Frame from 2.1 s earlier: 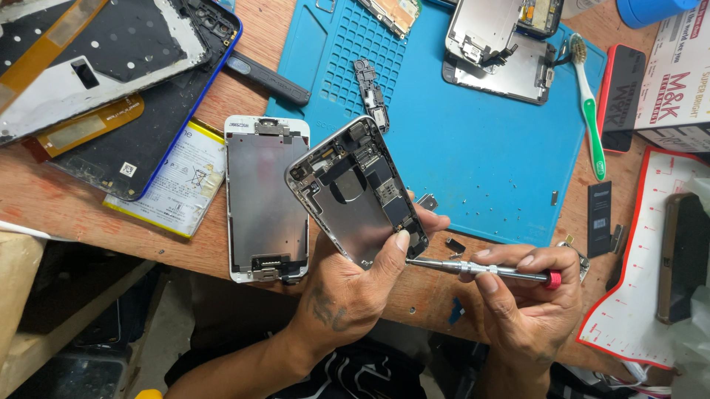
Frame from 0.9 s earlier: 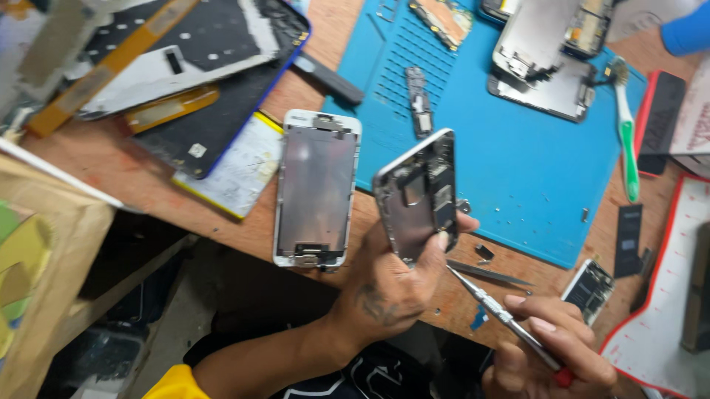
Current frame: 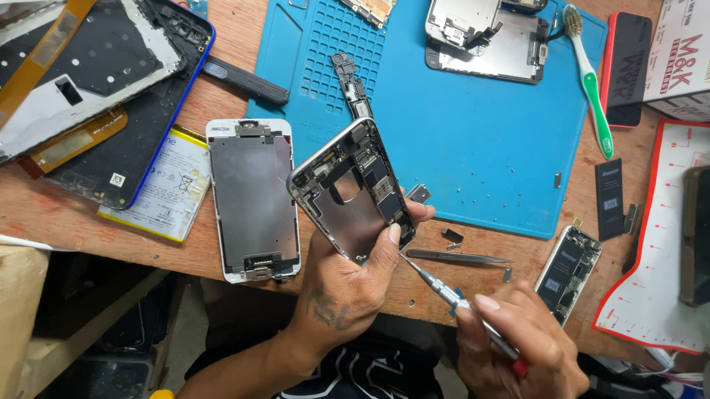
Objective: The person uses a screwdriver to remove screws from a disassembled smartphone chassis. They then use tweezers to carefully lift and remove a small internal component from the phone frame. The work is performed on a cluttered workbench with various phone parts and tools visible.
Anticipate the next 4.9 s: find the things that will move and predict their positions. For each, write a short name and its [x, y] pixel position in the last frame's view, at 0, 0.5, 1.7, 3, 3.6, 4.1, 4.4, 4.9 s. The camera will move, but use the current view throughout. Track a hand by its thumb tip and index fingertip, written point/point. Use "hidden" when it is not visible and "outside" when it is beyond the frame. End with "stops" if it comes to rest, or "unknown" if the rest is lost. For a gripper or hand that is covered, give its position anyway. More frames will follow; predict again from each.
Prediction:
silver precision screwdriver with red cap: [463, 310] [467, 309] [460, 307] [575, 255] [550, 230] [523, 292] [473, 308] [470, 303]
left hand: [398, 227]/[421, 211] [397, 229]/[418, 208] [397, 225]/[420, 209] [398, 234]/[408, 191] [398, 234]/[393, 178] [395, 228]/[409, 196] [392, 227]/[400, 186] [391, 227]/[403, 189]
right hand: [459, 307]/[498, 294] [458, 304]/[508, 308] [462, 303]/[488, 288] [559, 253]/[611, 268] [539, 227]/[585, 236] [515, 290]/[572, 292] [466, 311]/[519, 310] [459, 306]/[511, 305]

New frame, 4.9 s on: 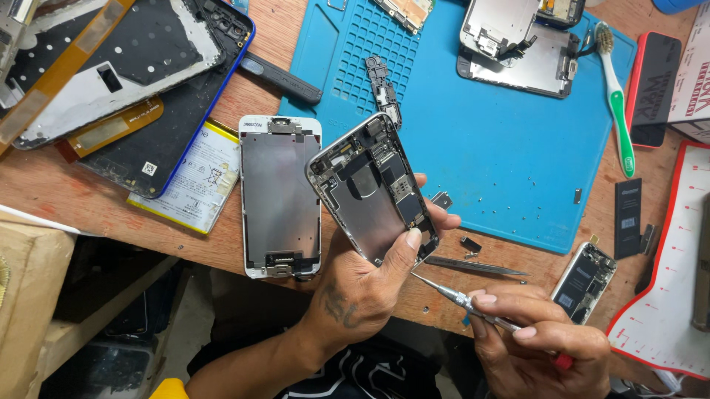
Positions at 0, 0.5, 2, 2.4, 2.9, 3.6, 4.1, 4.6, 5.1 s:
open smartphone chassis with logic board: [372, 192] [370, 191] [406, 214] [402, 213] [396, 203] [397, 203] [393, 201] stops
silver precision screwdriver with red cap: [489, 315] [489, 315] [549, 306] [548, 310] [492, 338] [484, 339] [479, 339] stops
left hand: [417, 233]/[431, 195] [416, 232]/[433, 198] [437, 262]/[454, 210] [432, 260]/[447, 209] [430, 246]/[448, 214] [428, 244]/[448, 219] [427, 242]/[444, 210] [427, 239]/[448, 226] [428, 238]/[449, 225]
right hand: [478, 318]/[533, 320] [480, 315]/[537, 321] [540, 305]/[602, 314] [538, 305]/[604, 320] [478, 338]/[537, 351] [471, 341]/[522, 329] [479, 337]/[515, 324] [464, 351]/[501, 316] [478, 333]/[515, 322]

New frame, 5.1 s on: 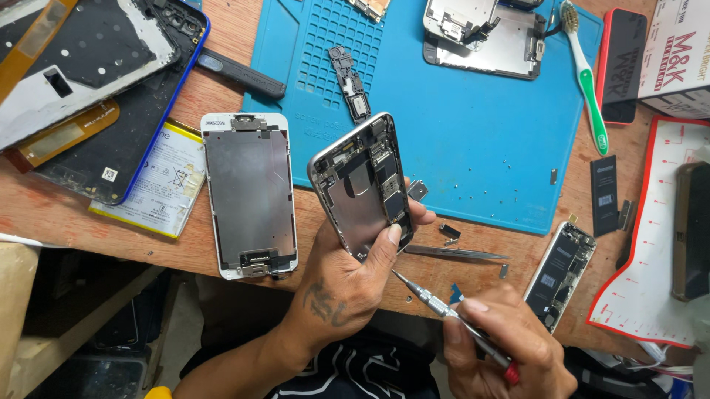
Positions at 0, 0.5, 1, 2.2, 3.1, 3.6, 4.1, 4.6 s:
silver precision screwdriver with red cap: [455, 321] [459, 319] [465, 318] [455, 315] [451, 316] [455, 322] [561, 270] [538, 244]
left hand: [400, 225]/[421, 211] [399, 229]/[420, 206] [403, 228]/[418, 200] [397, 223]/[415, 201] [397, 222]/[415, 198] [404, 228]/[416, 193] stops
right hand: [454, 317]/[490, 303] [446, 309]/[498, 305] [455, 313]/[509, 307] [453, 320]/[492, 294] [444, 316]/[475, 283] [435, 321]/[485, 313] [544, 263]/[600, 275] [528, 241]/[572, 248]

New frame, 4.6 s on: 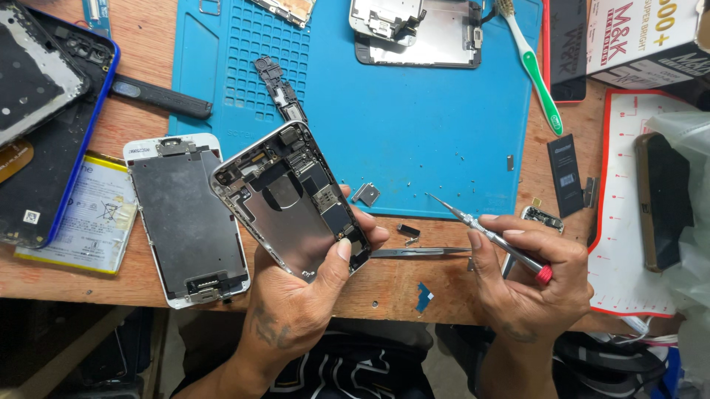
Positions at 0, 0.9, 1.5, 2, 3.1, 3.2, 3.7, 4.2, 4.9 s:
open smartphone chassis with logic board: [291, 202] [300, 211] [301, 210] [300, 212] [312, 227] [313, 227] [315, 228] [318, 231] [324, 235]
silver precision screwdriver with red cap: [488, 234] [444, 309] [450, 308] [467, 310] [450, 302] [450, 303] [446, 301] [453, 302] [445, 303]
left hand: [346, 246]/[350, 200] [340, 251]/[354, 209] [341, 250]/[353, 199] [339, 255]/[348, 194] [308, 249]/[351, 205] [309, 248]/[353, 207] [310, 251]/[356, 209] [315, 255]/[359, 214] [322, 259]/[372, 253]
right hand: [479, 232]/[519, 234] [436, 307]/[481, 323] [443, 308]/[485, 324] [462, 308]/[501, 328] [442, 303]/[485, 322] [440, 301]/[483, 320] [436, 303]/[479, 321] [446, 303]/[488, 322] [431, 304]/[479, 324]

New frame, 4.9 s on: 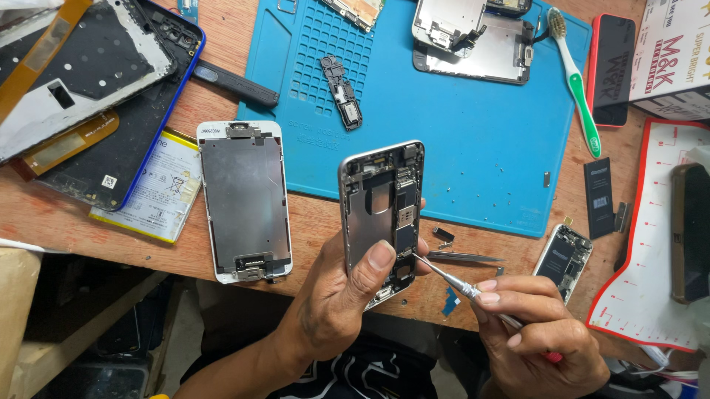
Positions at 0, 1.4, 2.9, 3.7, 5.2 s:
open smartphone chassis with logic board: [382, 224] [392, 221] [357, 208] [369, 214] [356, 209]
silver precision screwdriver with red cap: [486, 305] [475, 303] [505, 289] [485, 287] [585, 293]
left hand: [384, 245]/[422, 247] [394, 244]/[414, 239] [385, 262]/[407, 222] [398, 277]/[404, 212] [389, 256]/[403, 221]
right hand: [471, 304]/[520, 328] [481, 304]/[506, 269] [495, 291]/[526, 285] [482, 292]/[500, 284] [569, 297]/[597, 296]

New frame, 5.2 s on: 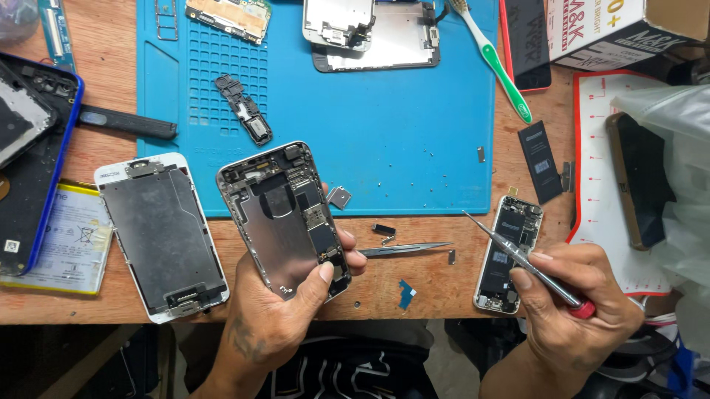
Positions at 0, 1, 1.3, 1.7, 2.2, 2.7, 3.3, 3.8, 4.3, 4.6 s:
open smartphone chassis with logic board: [284, 225] [276, 228] [275, 228] [274, 233] [277, 231] [290, 229] [294, 228] [298, 228] [303, 232] [300, 233]
silver precision screwdriver with red cap: [528, 263] [461, 220] [464, 262] [418, 277] [415, 277] [417, 289] [409, 289] [401, 299] [408, 299] [463, 298]
left hand: [325, 264]/[336, 227] [295, 254]/[320, 206] [257, 244]/[310, 203] [249, 246]/[329, 240] [253, 247]/[333, 240] [270, 263]/[333, 232] [266, 263]/[337, 237] [273, 257]/[342, 239] [303, 254]/[348, 244] [318, 261]/[346, 244]
right hand: [515, 270]/[539, 264] [456, 221]/[497, 212] [467, 254]/[518, 256] [425, 281]/[469, 278] [422, 283]/[461, 284] [419, 297]/[466, 286] [417, 286]/[445, 255] [392, 293]/[425, 268] [406, 301]/[444, 280] [460, 302]/[487, 291]

